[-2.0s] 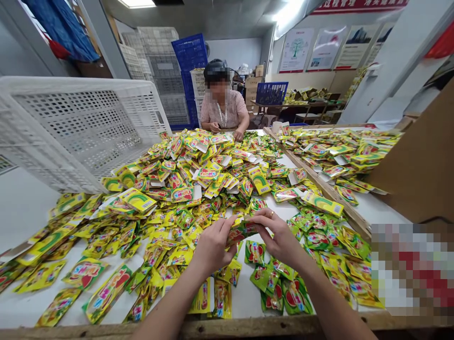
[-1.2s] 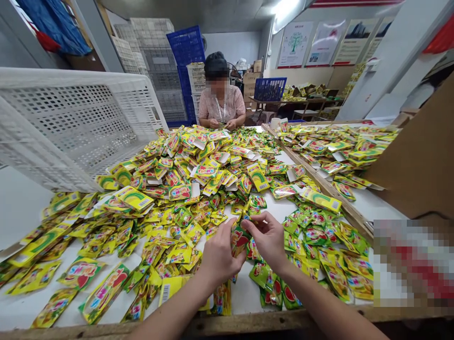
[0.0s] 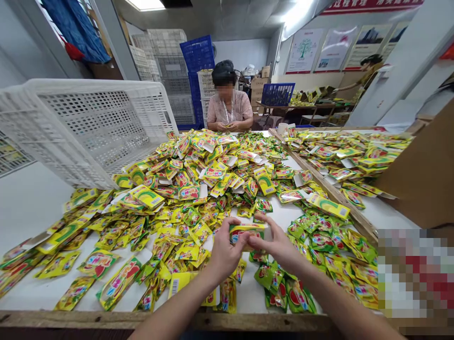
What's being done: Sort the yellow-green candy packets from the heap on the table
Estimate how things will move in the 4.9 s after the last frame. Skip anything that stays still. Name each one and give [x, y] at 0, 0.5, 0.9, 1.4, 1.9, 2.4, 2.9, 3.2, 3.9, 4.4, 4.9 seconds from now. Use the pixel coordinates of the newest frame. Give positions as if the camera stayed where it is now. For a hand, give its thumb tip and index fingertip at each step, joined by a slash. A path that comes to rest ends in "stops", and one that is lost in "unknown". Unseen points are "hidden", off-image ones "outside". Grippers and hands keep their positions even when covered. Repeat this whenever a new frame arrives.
yellow-green watermelon candy box: [191, 192] [191, 192] [191, 192] [191, 192] [191, 192] [191, 192] [192, 192] [213, 198] [234, 237] stops
small yellow-green candy packets: hidden [259, 217] [261, 215] [264, 211] [273, 212] [249, 224] [256, 221] [271, 206] [248, 227] [243, 228] [239, 226]
left hand: [245, 231]/[238, 223] [187, 200]/[181, 195] [213, 206]/[214, 202] [239, 221]/[239, 216] [245, 218]/[246, 223] [246, 222]/[237, 226] [190, 200]/[194, 186] [213, 209]/[206, 189] [235, 241]/[234, 222] [240, 247]/[233, 226] [242, 244]/[233, 224]
right hand: [254, 232]/[257, 216] [263, 194]/[261, 193] [240, 210]/[234, 207] [263, 204]/[262, 209] [266, 213]/[270, 208] [256, 218]/[250, 223] [254, 221]/[253, 220] [268, 210]/[266, 206] [244, 231]/[243, 226] [240, 230]/[249, 227] [242, 230]/[242, 222]

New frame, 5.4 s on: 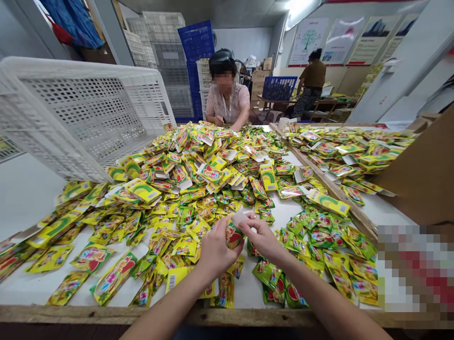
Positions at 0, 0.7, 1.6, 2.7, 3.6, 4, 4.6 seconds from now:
yellow-green watermelon candy box: [234, 233] [231, 225] [301, 164] hidden hidden hidden hidden
small green and yellow candy packets: hidden hidden hidden [250, 215] [259, 212] [264, 206] [254, 215]
yellow-green watermelon candy box: hidden hidden hidden hidden hidden [210, 176] [234, 224]
left hand: [239, 239]/[233, 218] [240, 234]/[234, 223] [223, 216]/[218, 205] [241, 246]/[239, 235] [233, 188]/[225, 180] [221, 187]/[208, 176] [228, 234]/[234, 209]
right hand: [238, 223]/[234, 234] [235, 229]/[231, 234] [302, 165]/[300, 165] [247, 205]/[246, 211] [257, 209]/[257, 205] [263, 205]/[265, 201] [253, 221]/[253, 212]

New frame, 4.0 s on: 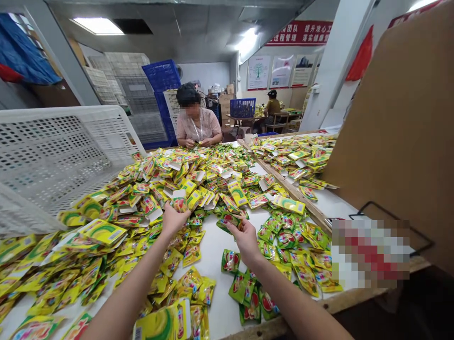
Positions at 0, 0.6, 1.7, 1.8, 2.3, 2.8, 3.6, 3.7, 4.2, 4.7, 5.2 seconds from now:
small green and yellow candy packets: [230, 222] [219, 234] [207, 242] hidden hidden hidden hidden hidden hidden hidden hidden
yellow-green watermelon candy box: [179, 202] [203, 248] [204, 255] [202, 252] [202, 249] [208, 251] hidden hidden hidden hidden hidden
small green candy packets: hidden hidden hidden hidden hidden hidden [233, 226] [235, 230] [240, 215] [215, 237] [228, 233]
left hand: [191, 210]/[177, 202] [199, 260]/[202, 232] [207, 268]/[206, 236] [206, 267]/[204, 235] [203, 250]/[198, 235] [195, 244]/[196, 241] [169, 232]/[165, 229] [168, 233]/[166, 230] [231, 268]/[236, 249] [210, 234]/[205, 239] [218, 221]/[216, 225]
right hand: [227, 222]/[232, 216] [219, 240]/[218, 231] [211, 241]/[215, 243] [206, 250]/[209, 251] [203, 252]/[198, 258] [210, 249]/[214, 245] [230, 226]/[231, 221] [234, 226]/[232, 226] [238, 211]/[234, 214] [227, 224]/[226, 220] [227, 229]/[227, 227]

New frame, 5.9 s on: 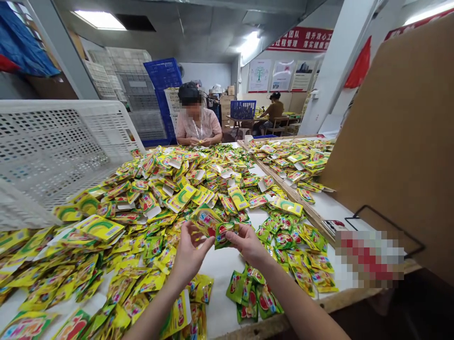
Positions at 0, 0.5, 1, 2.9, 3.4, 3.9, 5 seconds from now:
small green candy packets: [226, 233] [232, 222] [211, 235] hidden hidden hidden hidden
yellow-green watermelon candy box: [206, 223] [201, 247] [203, 249] [284, 163] hidden hidden hidden
small yellow-green candy packets: hidden hidden hidden hidden [223, 211] [243, 212] [230, 232]
left hand: [209, 234]/[196, 220] [206, 251]/[194, 242] [203, 248]/[192, 246] [191, 240]/[179, 223] [217, 258]/[221, 250] [236, 243]/[238, 243] [206, 205]/[200, 195]
right hand: [226, 234]/[221, 229] [226, 226]/[226, 221] [204, 241]/[208, 233] [278, 174]/[285, 168] [225, 216]/[219, 216] [238, 213]/[237, 207] [228, 232]/[229, 230]

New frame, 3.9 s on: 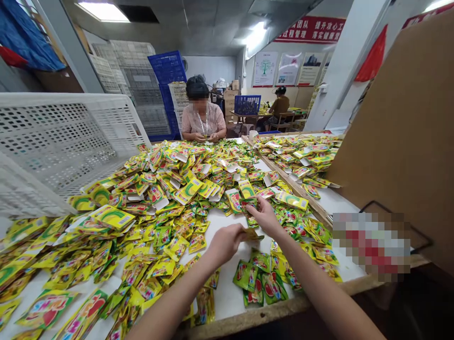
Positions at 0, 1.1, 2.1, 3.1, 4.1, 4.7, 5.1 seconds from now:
small yellow-green candy packets: [250, 205] [237, 223] [229, 233] [211, 223] hidden hidden hidden
yellow-green watermelon candy box: [188, 191] [190, 190] [216, 229] [210, 237] [228, 244] hidden hidden
small green and yellow candy packets: hidden hidden hidden hidden hidden [243, 244] [238, 223]
left hand: [243, 234]/[244, 234] [214, 198]/[208, 188] [214, 242]/[210, 224] [215, 242]/[207, 229] [214, 236]/[206, 220] [173, 218]/[168, 217] [207, 244]/[200, 235]
right hand: [245, 205]/[243, 200] [235, 223]/[236, 222] [229, 226]/[226, 224] [212, 220]/[214, 221] [230, 231]/[233, 222] [246, 254]/[242, 248] [235, 227]/[230, 218]

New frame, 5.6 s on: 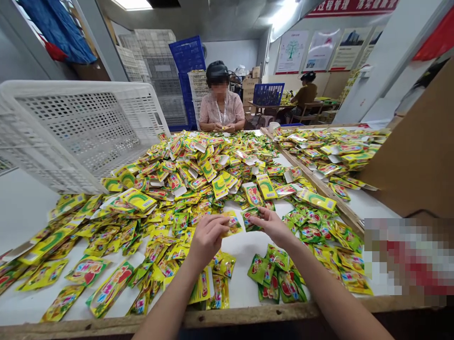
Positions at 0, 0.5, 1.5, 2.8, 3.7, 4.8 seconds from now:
small green and yellow candy packets: [251, 219] [253, 215] [268, 203] [245, 221] hidden hidden
yellow-green watermelon candy box: hidden hidden [229, 177] [239, 235] [235, 226] hidden
left hand: [221, 228]/[229, 232] [224, 207]/[236, 201] [226, 188]/[228, 180] [246, 242]/[235, 227] [238, 227]/[231, 217] [184, 204]/[179, 200]
right hand: [246, 218]/[246, 213] [254, 210]/[253, 207] [269, 199]/[268, 198] [246, 222]/[250, 217] [243, 222]/[241, 222] [268, 221]/[264, 220]

